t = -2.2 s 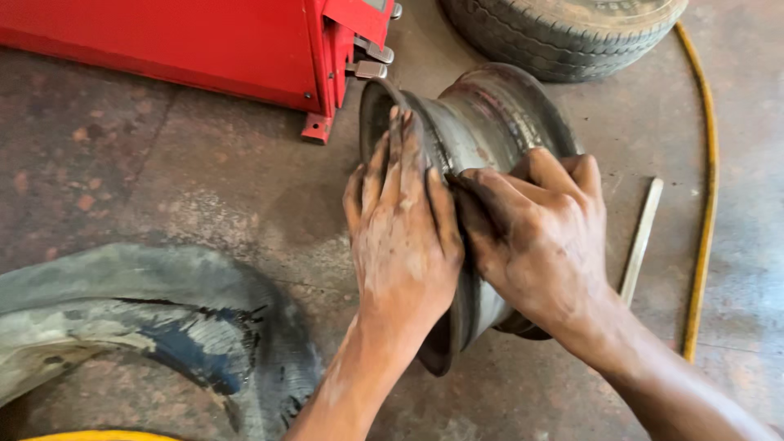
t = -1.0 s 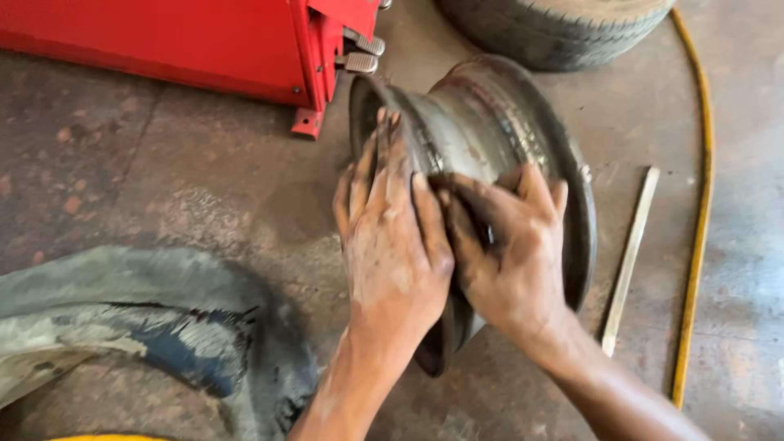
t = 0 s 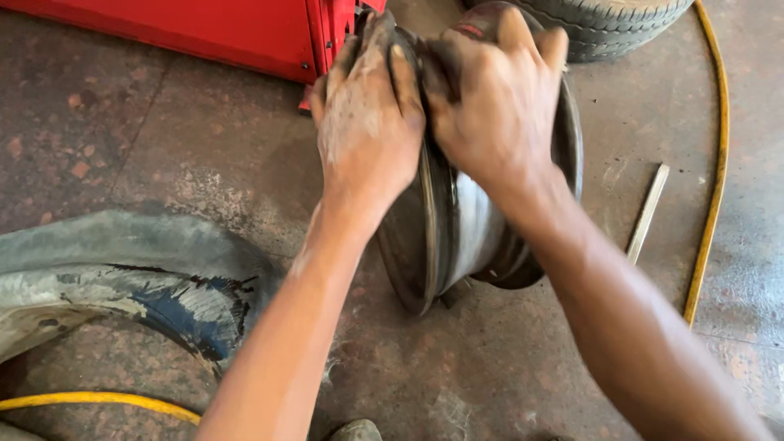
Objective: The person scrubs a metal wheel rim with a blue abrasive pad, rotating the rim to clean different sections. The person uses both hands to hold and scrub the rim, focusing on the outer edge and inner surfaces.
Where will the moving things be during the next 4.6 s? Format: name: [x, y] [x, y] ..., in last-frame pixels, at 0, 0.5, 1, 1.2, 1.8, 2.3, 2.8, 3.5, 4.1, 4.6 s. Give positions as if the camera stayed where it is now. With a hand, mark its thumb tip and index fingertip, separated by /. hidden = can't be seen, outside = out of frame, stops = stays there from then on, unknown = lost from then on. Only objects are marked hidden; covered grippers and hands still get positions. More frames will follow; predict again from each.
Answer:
metal wheel rim: [472, 165] [481, 144] [496, 146] [481, 144] [495, 149] [475, 210] [448, 153] [492, 166] [480, 233] [492, 225]
blue and maroon abrasive pad: [436, 61] [459, 238] [469, 111] [464, 214] [531, 242] [708, 171] [580, 66] [649, 179] [612, 186] [598, 163]
left hand: [399, 59]/[382, 23] [393, 32]/outside [392, 24]/outside [387, 16]/outside [441, 59]/[373, 30] [380, 204]/[357, 157] [371, 114]/[311, 102] [479, 84]/[402, 61] [492, 151]/[421, 130] [489, 213]/[384, 90]
right hand: [441, 86]/[443, 64] [460, 239]/[458, 205] [458, 124]/[453, 107] [461, 192]/[457, 164] [520, 253]/[519, 228] outside/[688, 163] [598, 72]/[586, 56] [672, 179]/[643, 183] [621, 193]/[615, 185] [572, 164]/[604, 155]

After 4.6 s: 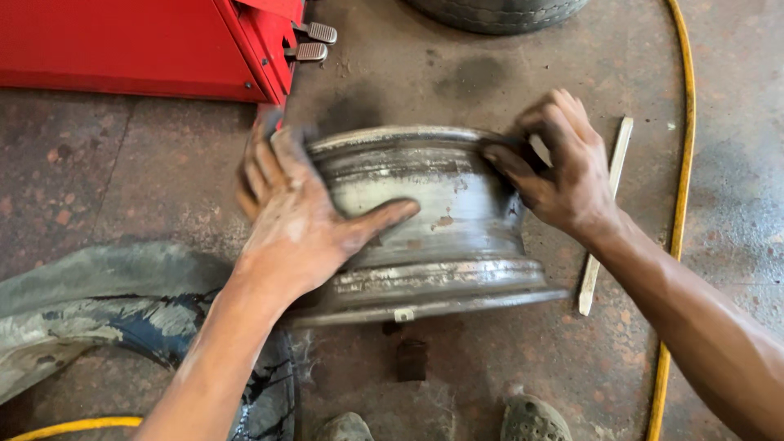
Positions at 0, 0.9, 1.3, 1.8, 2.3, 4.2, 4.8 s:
metal wheel rim: [416, 227] [425, 192] [427, 206] [413, 193] [410, 180] [424, 163] [417, 161]
blue and maroon abrasive pad: [514, 149] [550, 112] [529, 120] [549, 101] [537, 133] [485, 26] [538, 144]
left hand: [409, 216]/[292, 118] [434, 171]/[375, 61] [443, 145]/[408, 38] [429, 113]/[342, 56] [374, 87]/[340, 81] [417, 77]/[388, 46] [432, 86]/[423, 61]
right hand: [491, 155]/[518, 141] [518, 114]/[542, 95] [536, 110]/[538, 107] [535, 88]/[555, 87] [513, 127]/[528, 133] [488, 52]/[508, 38] [517, 107]/[539, 106]

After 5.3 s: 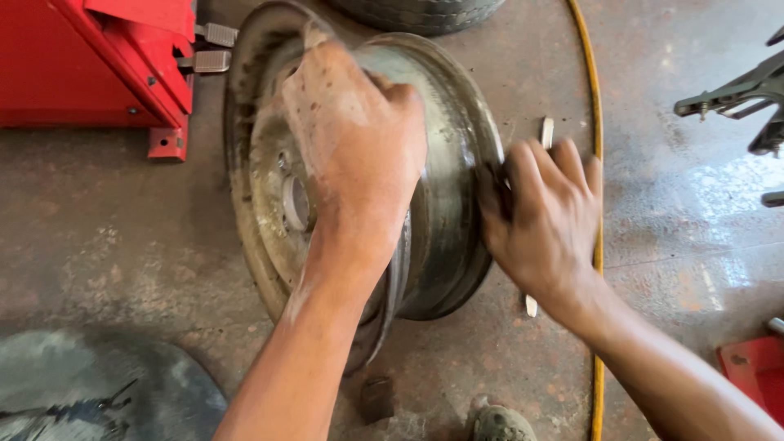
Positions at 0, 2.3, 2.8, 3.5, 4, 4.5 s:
metal wheel rim: [370, 184] [352, 204] [353, 187] [347, 196] [267, 197] [237, 211]
blue and maroon abrasive pad: [500, 186] hidden hidden [537, 248] [494, 220] [418, 228]
left hand: [374, 88]/[359, 77] [299, 82]/[270, 73] [316, 29]/outside [330, 140]/[246, 106] [151, 153]/[75, 126] [282, 294]/[243, 289]

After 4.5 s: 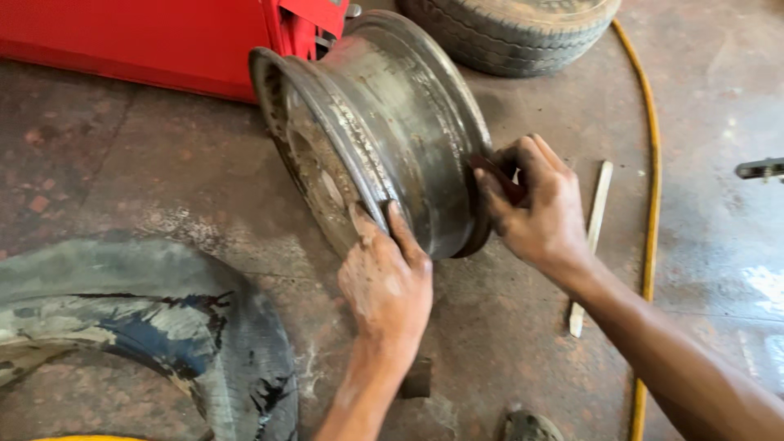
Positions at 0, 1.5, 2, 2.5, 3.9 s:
metal wheel rim: [380, 141] [387, 161] [381, 163] [375, 154] [376, 140]
blue and maroon abrasive pad: [497, 176] [374, 10] [387, 29] [394, 36] [495, 219]
left hand: [398, 203]/[365, 201] [304, 82]/[271, 79] [305, 86]/[262, 72] [297, 81]/[247, 62] [332, 114]/[267, 75]
right hand: [486, 170]/[504, 163] [366, 27]/[375, 10] [382, 45]/[392, 26] [406, 56]/[398, 22] [487, 214]/[508, 207]

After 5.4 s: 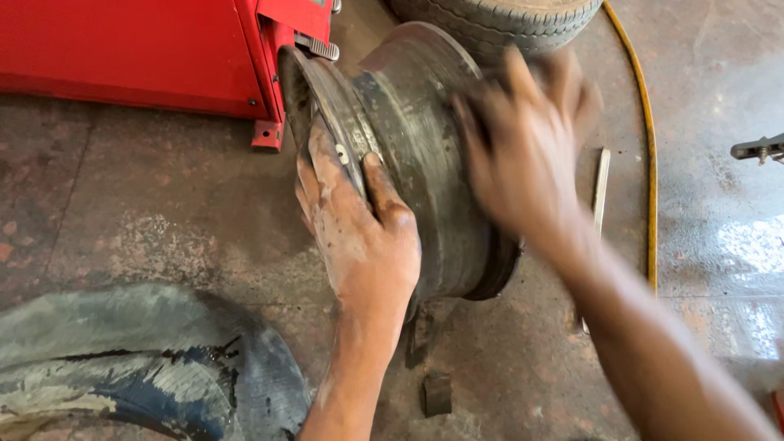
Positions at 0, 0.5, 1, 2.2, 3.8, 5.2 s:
metal wheel rim: [404, 165] [410, 173] [403, 162] [402, 153] [409, 146] [403, 134]
blue and maroon abrasive pad: [472, 100] [433, 43] [476, 105] [476, 105] [454, 76] hidden
left hand: [374, 161]/[317, 123] [372, 153]/[317, 117] [357, 110]/[299, 76] [347, 78]/[292, 47] [343, 74]/[288, 45] [385, 192]/[338, 163]
right hand: [457, 105]/[460, 90] [429, 65]/[441, 56] [469, 119]/[472, 107] [469, 115]/[471, 99] [474, 124]/[471, 108] unknown

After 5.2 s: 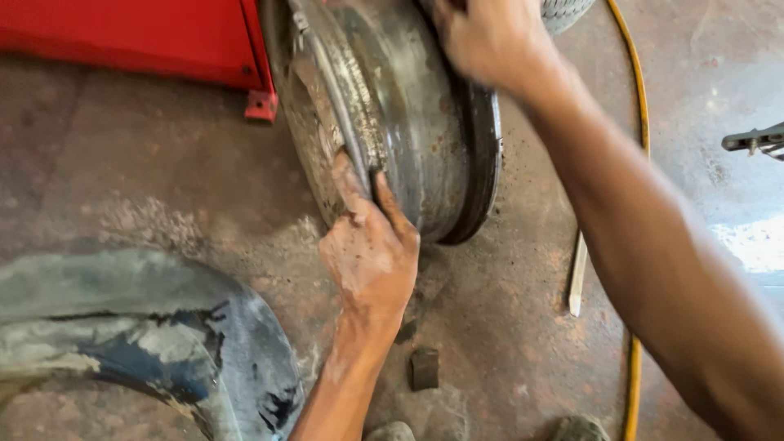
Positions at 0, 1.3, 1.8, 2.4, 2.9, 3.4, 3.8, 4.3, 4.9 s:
metal wheel rim: [392, 110] [389, 128] [384, 112] [389, 120] [454, 178] [442, 170] [441, 174] [421, 159] [422, 188]
blue and maroon abrasive pad: hidden [457, 76] [464, 154] [509, 264] [563, 192] [547, 156] [514, 88] [546, 210] [526, 116]
left hand: [372, 170]/[324, 139] [347, 98]/[300, 76] [345, 90]/[296, 66] [350, 116]/[270, 65] [420, 108]/[396, 67] [372, 103]/[395, 45] [360, 87]/[391, 38] [389, 41]/[333, 30] [408, 122]/[339, 123]

